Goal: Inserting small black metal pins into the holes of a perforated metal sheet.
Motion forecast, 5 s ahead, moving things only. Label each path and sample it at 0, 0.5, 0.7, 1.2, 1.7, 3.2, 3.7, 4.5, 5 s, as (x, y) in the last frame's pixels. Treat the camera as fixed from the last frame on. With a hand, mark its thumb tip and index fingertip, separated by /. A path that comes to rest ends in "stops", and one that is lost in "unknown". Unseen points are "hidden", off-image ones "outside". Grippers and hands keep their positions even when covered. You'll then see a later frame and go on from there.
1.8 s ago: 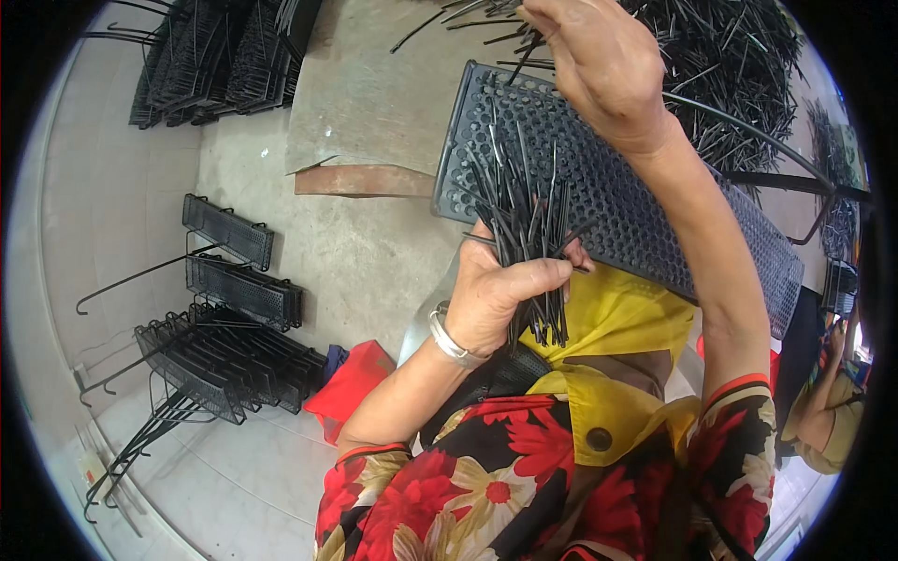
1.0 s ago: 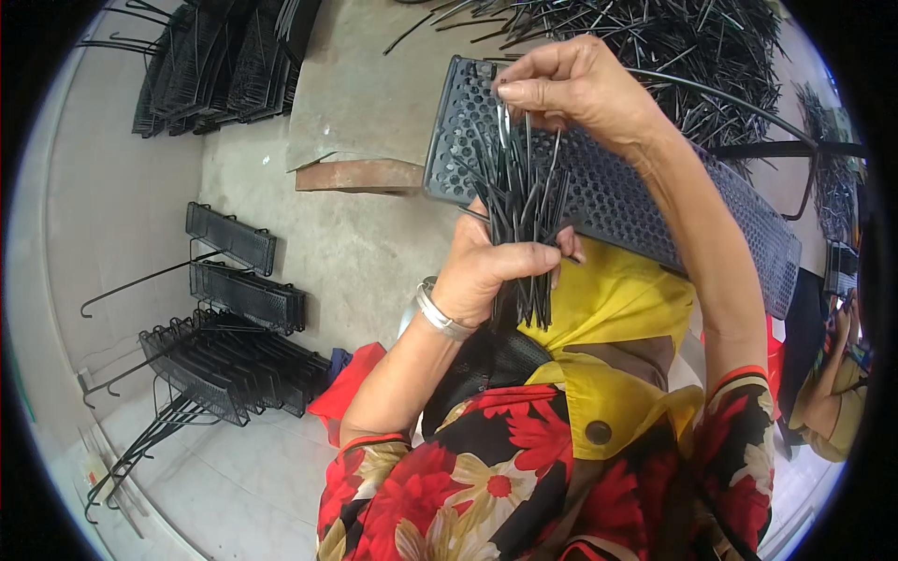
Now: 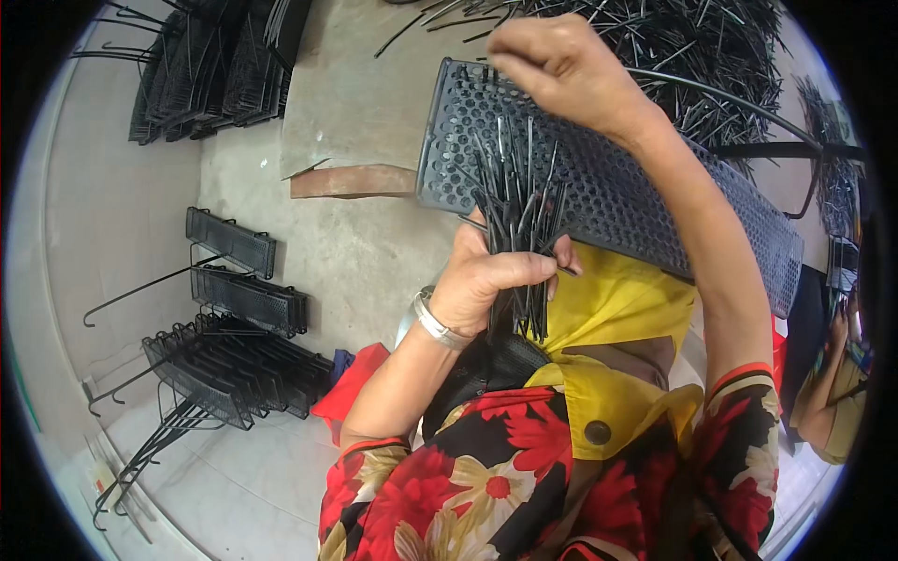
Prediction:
bundle of black metal pins: (521, 229) (522, 231) (523, 233) (522, 232) (525, 233) (534, 245) (537, 249) (544, 259) (541, 257)
black metal pin: hidden (552, 178) (563, 76) hidden hidden hidden hidden hidden hidden
black metal pin: hidden hidden hidden hidden hidden (577, 66) (552, 77) hidden hidden
left hand: (552, 267)/(551, 216) (555, 266)/(554, 220) (556, 266)/(557, 228) (555, 268)/(553, 221) (556, 267)/(556, 217) (564, 282)/(565, 223) (568, 289)/(564, 225) (572, 301)/(577, 238) (571, 293)/(573, 236)
right hand: (494, 61)/(493, 51) (537, 114)/(537, 122) (586, 34)/(579, 35) (513, 65)/(510, 51) (576, 122)/(572, 117) (608, 35)/(609, 41) (563, 53)/(564, 47) (612, 71)/(610, 75) (570, 66)/(573, 64)

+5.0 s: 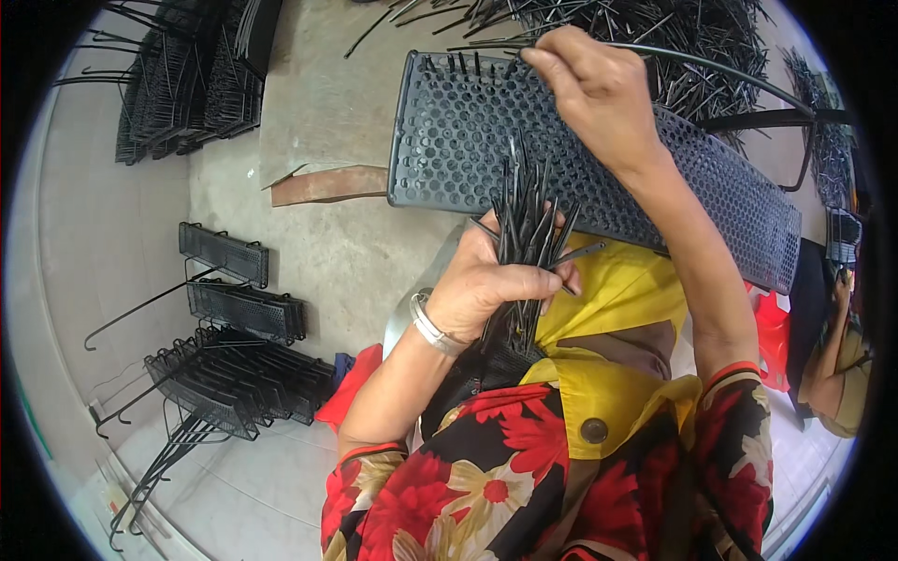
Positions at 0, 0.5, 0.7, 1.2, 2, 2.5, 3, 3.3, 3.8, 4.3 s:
bundle of black metal pins: (525, 248) (528, 260) (531, 257) (497, 241) (506, 240) stops
black metal pin: hidden (545, 166) (553, 174) (549, 73) hidden hidden hidden hidden hidden hidden
black metal pin: hidden hidden hidden hidden hidden (614, 94) (571, 84) (560, 73) hidden hidden
left hand: (558, 284)/(557, 225) (557, 305)/(566, 237) (557, 305)/(569, 238) (527, 271)/(526, 194) (543, 265)/(539, 199) (543, 264)/(542, 199) (542, 268)/(539, 205) (539, 266)/(537, 198) (540, 262)/(538, 196) (546, 255)/(537, 197)
right hand: (541, 48)/(545, 46) (549, 139)/(542, 145) (561, 130)/(553, 118) (570, 63)/(572, 32) (550, 152)/(542, 149) (658, 68)/(643, 61) (607, 83)/(602, 70) (576, 64)/(576, 56) (571, 61)/(572, 65) (571, 91)/(569, 68)

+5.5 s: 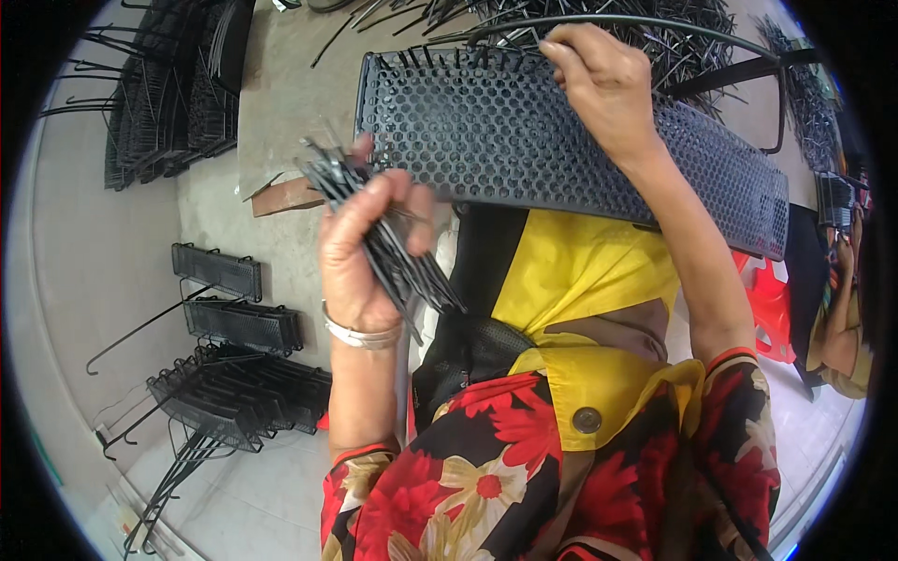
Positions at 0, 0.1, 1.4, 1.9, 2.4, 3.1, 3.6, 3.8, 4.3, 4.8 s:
bundle of black metal pins: (379, 231) (360, 228) (465, 175) (469, 192) (466, 251) (452, 246) (450, 250) (454, 261) (452, 259) (453, 271)
black metal pin: hidden hidden hidden hidden (511, 278) (409, 75) hidden hidden hidden hidden
black metal pin: hidden hidden hidden hidden hidden hidden hidden (464, 204) (412, 68) hidden
left hand: (374, 184)/(370, 142) (353, 184)/(346, 145) (543, 178)/(503, 150) (513, 158)/(490, 145) (511, 235)/(499, 230) (500, 242)/(478, 224) (495, 254)/(478, 228) (500, 265)/(486, 234) (496, 258)/(482, 233) (499, 284)/(494, 248)
right hand: (551, 45)/(553, 41) (545, 41)/(546, 35) (536, 200)/(491, 191) (609, 191)/(573, 175) (531, 193)/(530, 196) (412, 45)/(414, 39) (422, 130)/(429, 115) (457, 165)/(454, 160) (433, 24)/(443, 22) (423, 167)/(429, 157)

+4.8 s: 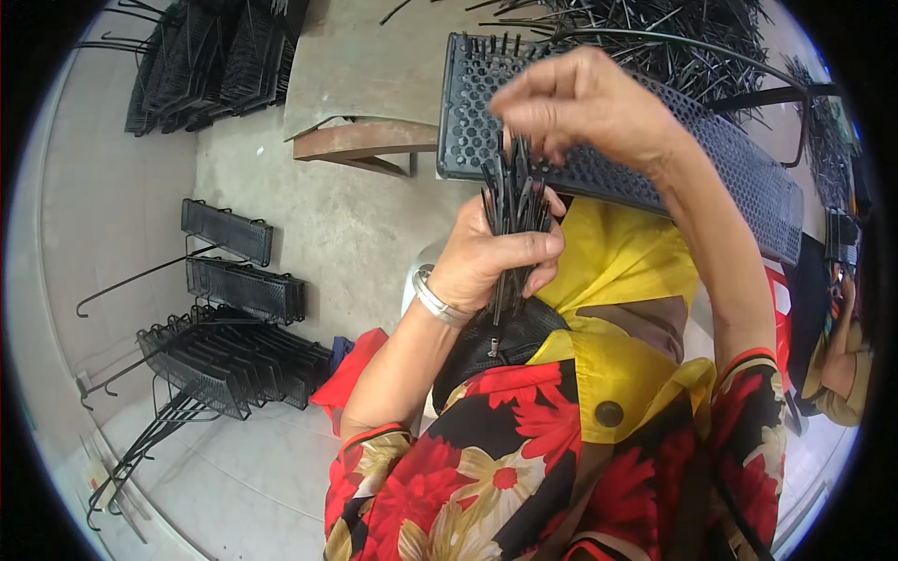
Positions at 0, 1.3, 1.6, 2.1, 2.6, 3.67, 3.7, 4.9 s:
bundle of black metal pins: (514, 224) (503, 219) (506, 224) (511, 225) (514, 228) (505, 216) (504, 216) (491, 216)
small bunch of black metal pins: hidden hidden hidden hidden (554, 209) (579, 168) (578, 169) (549, 52)
left hand: (559, 241)/(554, 209) (536, 215)/(545, 190) (537, 224)/(545, 201) (541, 217)/(546, 209) (553, 237)/(559, 225) (545, 217)/(544, 212) (546, 218)/(545, 213) (520, 203)/(530, 211)
right hand: (507, 115)/(506, 112) (518, 19)/(516, 19) (503, 23)/(517, 27) (544, 17)/(551, 12) (562, 175)/(559, 173) (589, 148)/(585, 138) (589, 150)/(585, 140) (568, 40)/(565, 30)

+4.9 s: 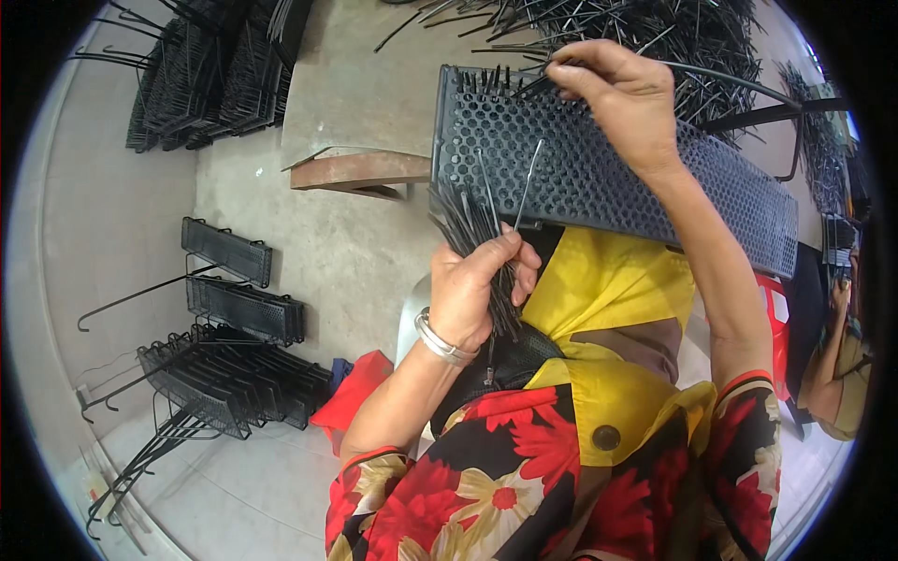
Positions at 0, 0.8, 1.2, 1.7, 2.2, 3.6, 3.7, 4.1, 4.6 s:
bundle of black metal pins: (483, 250) (482, 246) (484, 247) (480, 243) (482, 248) (504, 258) (504, 253) (501, 249) (488, 245)
small bunch of black metal pins: (539, 83) (502, 73) (496, 72) (489, 71) hidden hidden hidden hidden hidden
left hand: (512, 235)/(521, 244) (513, 232)/(523, 241) (514, 228)/(524, 239) (510, 230)/(517, 236) (509, 229)/(516, 236) (538, 249)/(540, 252) (541, 248)/(541, 250) (537, 244)/(539, 245) (522, 235)/(527, 233)
right hand: (558, 69)/(555, 58) (510, 52)/(508, 37) (503, 63)/(506, 57) (511, 49)/(500, 39) (480, 58)/(481, 53) (546, 75)/(547, 57) (543, 72)/(545, 60) (548, 92)/(551, 80) (563, 102)/(553, 92)

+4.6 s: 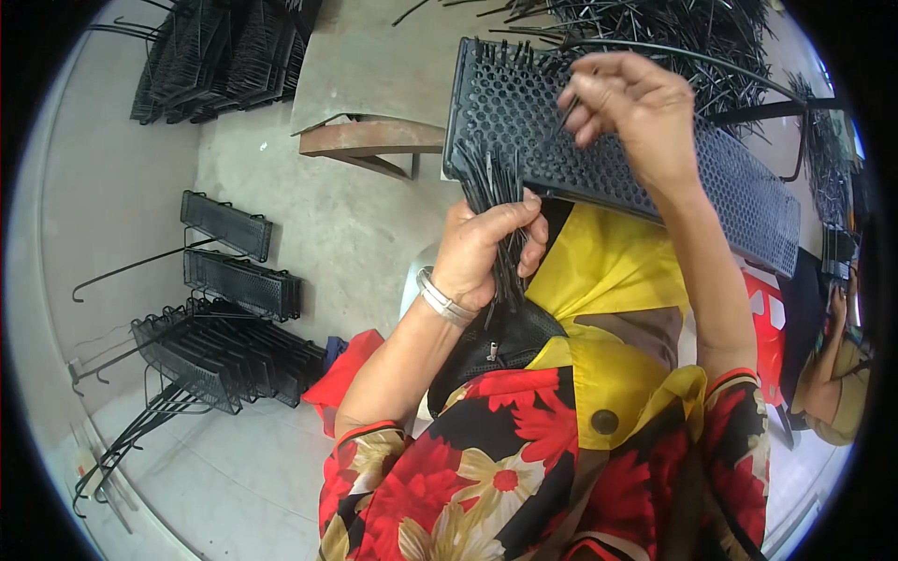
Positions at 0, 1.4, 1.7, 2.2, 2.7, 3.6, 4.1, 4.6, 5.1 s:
bundle of black metal pins: (498, 215) (500, 218) (502, 220) (510, 227) (519, 220) stops
black metal pin: hidden (564, 43) (507, 42) hidden hidden hidden hidden hidden hidden
small bunch of black metal pins: hidden hidden hidden hidden (560, 138) (538, 46) (515, 44) hidden hidden
left hand: (533, 206)/(537, 206) (538, 209)/(540, 206) (540, 215)/(542, 211) (551, 234)/(550, 230) (557, 218)/(561, 196) (550, 216)/(558, 190) (548, 217)/(555, 189) (547, 217)/(554, 191) (554, 220)/(561, 194)
right hand: (581, 79)/(571, 70) (576, 23)/(578, 28) (525, 20)/(535, 20) (504, 135)/(502, 131) (564, 99)/(565, 111) (557, 12)/(568, 22) (518, 8)/(542, 15) (512, 38)/(530, 42) (576, 111)/(570, 102)

